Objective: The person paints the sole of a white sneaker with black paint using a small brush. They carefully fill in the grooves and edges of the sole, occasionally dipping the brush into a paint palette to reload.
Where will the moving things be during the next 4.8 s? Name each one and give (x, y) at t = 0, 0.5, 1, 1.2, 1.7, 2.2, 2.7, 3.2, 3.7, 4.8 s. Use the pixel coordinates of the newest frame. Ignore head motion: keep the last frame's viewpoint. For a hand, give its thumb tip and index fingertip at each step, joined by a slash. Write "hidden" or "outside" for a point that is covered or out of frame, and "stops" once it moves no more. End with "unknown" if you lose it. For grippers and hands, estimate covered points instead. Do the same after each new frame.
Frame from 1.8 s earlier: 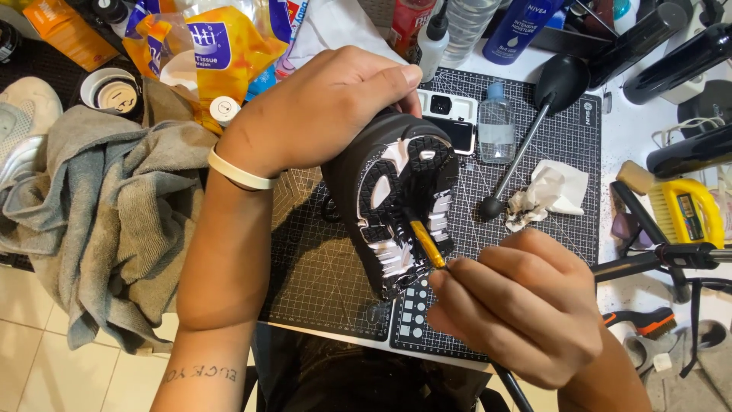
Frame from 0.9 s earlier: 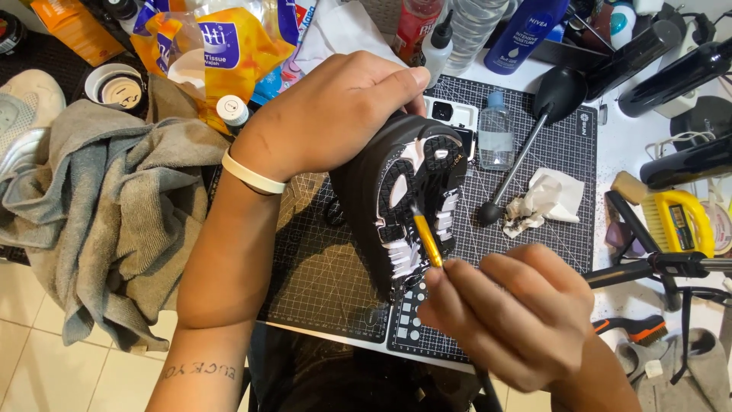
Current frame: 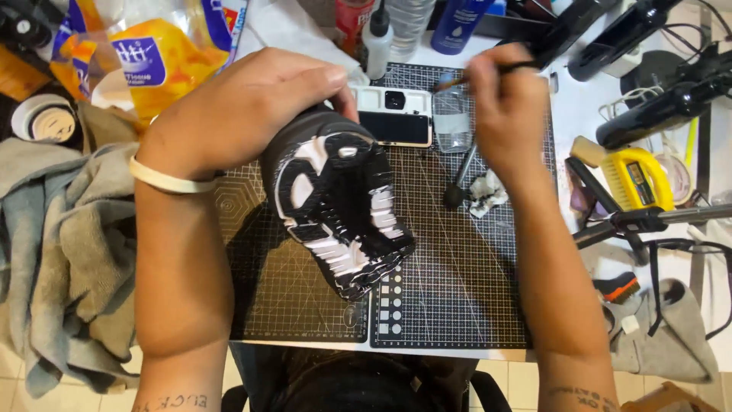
black-painted sneaker: (337, 204) (339, 200) (334, 195) (334, 194) (337, 186) stops
black paintbrush with gold ferrule: (489, 72) (423, 56) (474, 70) (551, 184) (450, 281) (428, 316) (454, 287) (440, 306) (456, 291) (439, 305)
left hand: (345, 71)/(345, 128) (340, 75)/(345, 133) (333, 67)/(335, 116) (330, 61)/(338, 106) (330, 61)/(342, 98) (330, 62)/(340, 100) (329, 67)/(339, 98) (326, 65)/(336, 99) (328, 63)/(337, 101) (327, 87)/(332, 93)
right hand: (475, 64)/(470, 77) (397, 72)/(400, 78) (454, 58)/(454, 71) (538, 170)/(512, 175) (403, 251)/(396, 250) (378, 296)/(378, 289) (392, 264)/(391, 264) (384, 279)/(388, 278) (408, 261)/(398, 269) (389, 275)/(396, 282)

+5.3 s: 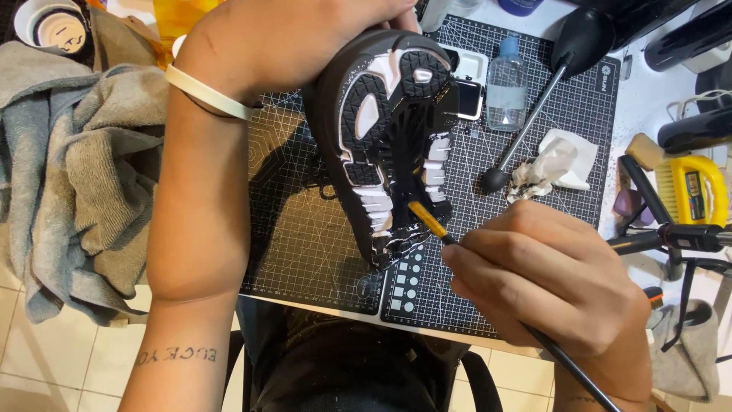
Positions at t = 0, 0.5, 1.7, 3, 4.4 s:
black-painted sneaker: (384, 149) (385, 147) (390, 155) (303, 302) (314, 318)
black paintbrush with gold ferrule: (515, 315) (512, 303) (586, 288) (507, 352) (484, 347)
right hand: (446, 260)/(448, 262) (450, 268)/(464, 280) (534, 256)/(512, 272) (468, 338)/(441, 313) (444, 314)/(429, 303)

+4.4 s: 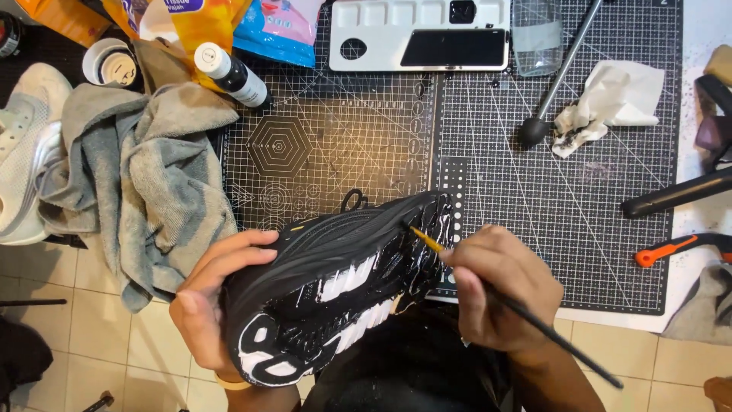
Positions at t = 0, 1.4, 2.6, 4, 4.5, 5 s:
black-painted sneaker: (334, 286) (326, 296) (300, 294) (317, 299) stops
black paintbrush with gold ferrule: (509, 302) (453, 356) outside (444, 374) (487, 330) (465, 363)
left hand: (181, 294)/(273, 260) (168, 311)/(271, 266) (146, 287)/(261, 258) (157, 303)/(268, 259) (165, 303)/(272, 259) (165, 303)/(273, 262)
right hand: (460, 272)/(448, 264) (421, 354)/(409, 329) outside (413, 384)/(397, 356) (445, 307)/(426, 299) (440, 355)/(413, 337)

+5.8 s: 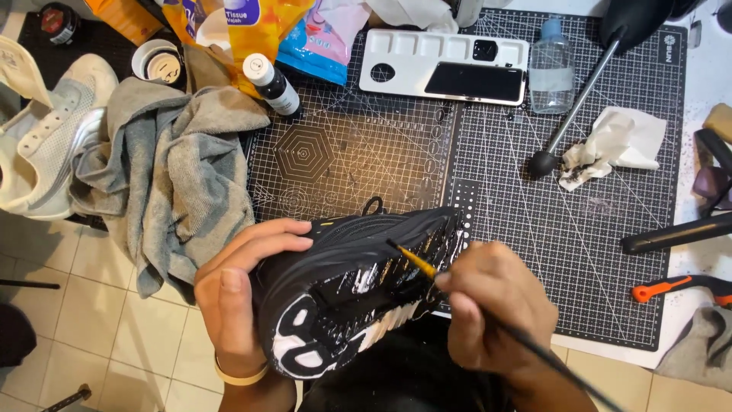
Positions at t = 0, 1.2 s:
black paintbrush with gold ferrule: (498, 323) (470, 336)
right hand: (462, 295)/(443, 290) (438, 324)/(429, 306)

